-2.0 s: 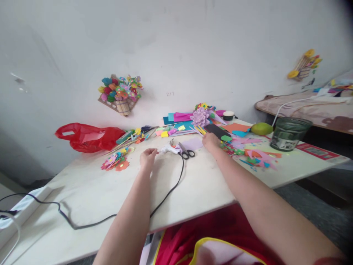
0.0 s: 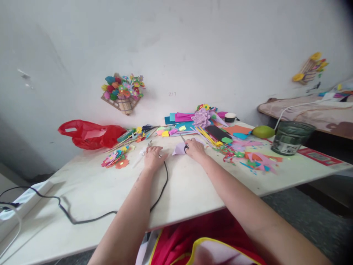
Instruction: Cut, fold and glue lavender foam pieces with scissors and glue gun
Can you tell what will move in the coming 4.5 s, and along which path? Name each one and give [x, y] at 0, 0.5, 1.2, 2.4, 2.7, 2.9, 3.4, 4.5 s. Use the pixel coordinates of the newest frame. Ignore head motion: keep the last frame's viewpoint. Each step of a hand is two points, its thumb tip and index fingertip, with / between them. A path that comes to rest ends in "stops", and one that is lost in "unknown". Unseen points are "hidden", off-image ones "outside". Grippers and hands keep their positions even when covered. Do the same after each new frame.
black-handled scissors: [185, 145] [186, 143] [186, 143] [196, 147] stops
lavender foam sheet: [182, 149] [182, 149] [181, 145] [176, 155] [173, 153] [171, 151] [176, 150] [185, 146]
left hand: [167, 154]/[164, 148] [169, 150]/[171, 150] [173, 157]/[176, 152] [168, 149]/[172, 150] [166, 146]/[169, 148] [166, 146]/[167, 142] [166, 149]/[167, 149] [162, 152]/[158, 150]
right hand: [187, 148]/[186, 144] [188, 147]/[186, 142] [188, 146]/[186, 142] [177, 151]/[173, 143] [170, 159]/[168, 142] [176, 152]/[169, 145] [181, 146]/[175, 146] [186, 140]/[192, 145]

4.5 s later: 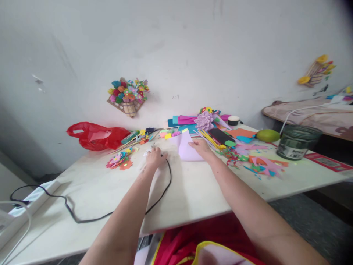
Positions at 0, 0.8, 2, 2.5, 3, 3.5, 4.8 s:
lavender foam sheet: [188, 149] [187, 149] [176, 152] [170, 155] [173, 151] [174, 151] [176, 153]
left hand: [165, 154]/[161, 153] [169, 150]/[166, 145] [166, 148]/[162, 143] [167, 149]/[164, 154] [165, 151]/[160, 156] [155, 155]/[161, 155] [178, 160]/[179, 156]
right hand: [189, 143]/[195, 147] [188, 144]/[196, 148] [179, 153]/[184, 158] [179, 162]/[180, 162] [188, 154]/[187, 156] [193, 149]/[190, 148] [190, 156]/[188, 155]

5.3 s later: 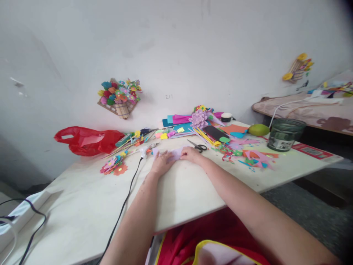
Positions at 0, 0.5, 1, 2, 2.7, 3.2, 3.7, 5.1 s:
left hand: [174, 161]/[175, 156] [171, 162]/[172, 161] [170, 161]/[169, 160] [169, 162]/[168, 163] [169, 162]/[166, 163] [171, 160]/[168, 152] [171, 160]/[167, 153] [171, 160]/[171, 153]
right hand: [180, 158]/[181, 158] [179, 158]/[180, 158] [180, 158]/[180, 158] [176, 160]/[179, 159] stops

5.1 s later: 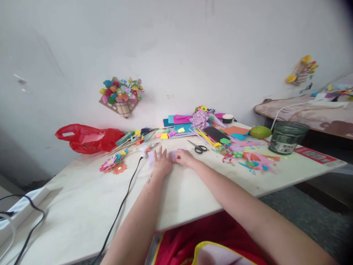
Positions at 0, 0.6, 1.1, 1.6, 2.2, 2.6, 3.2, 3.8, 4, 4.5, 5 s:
left hand: [171, 160]/[171, 153] [171, 159]/[171, 154] [174, 159]/[171, 154] [174, 159]/[172, 154] [178, 160]/[177, 155] [176, 160]/[176, 161] [177, 161]/[177, 161] [176, 160]/[176, 162] [176, 160]/[175, 160] [173, 159]/[174, 159] [173, 157]/[173, 158]
right hand: [174, 160]/[176, 162] [177, 161]/[180, 160] [180, 159]/[183, 159] [183, 160]/[184, 159] [181, 159]/[183, 159] [181, 161]/[182, 160] unknown

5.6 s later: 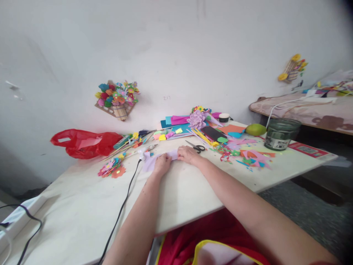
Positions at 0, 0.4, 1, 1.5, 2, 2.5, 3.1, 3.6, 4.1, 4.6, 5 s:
left hand: [170, 157]/[171, 160] [175, 162]/[175, 161] [174, 161]/[172, 162] [173, 162]/[171, 161] [176, 161]/[170, 155] [177, 161]/[170, 154] [179, 160]/[171, 153] [179, 160]/[171, 153] [176, 160]/[169, 154] [164, 163]/[158, 157] [164, 163]/[160, 156]
right hand: [178, 159]/[178, 158] [180, 160]/[180, 159] [179, 160]/[181, 160] [178, 161]/[182, 160] [180, 161]/[184, 161] [185, 160]/[188, 160] [187, 158]/[189, 159] [181, 159]/[180, 151] stops

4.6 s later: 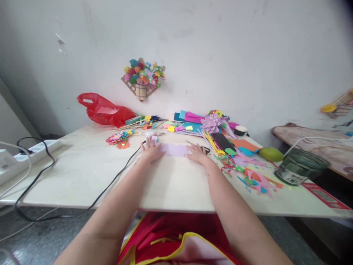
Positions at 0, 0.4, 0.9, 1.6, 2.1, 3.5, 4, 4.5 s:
left hand: [166, 152]/[161, 144] [166, 152]/[163, 144] [169, 148]/[171, 144] [165, 156]/[168, 153] [168, 157]/[169, 155] [170, 155]/[168, 155] [170, 155]/[167, 156] [168, 154]/[165, 155]
right hand: [185, 156]/[186, 147] [184, 155]/[184, 146] [179, 156]/[174, 151] [181, 158]/[179, 158] [181, 158]/[180, 158] [177, 157]/[179, 157] [176, 156]/[176, 150] [175, 155]/[176, 147]

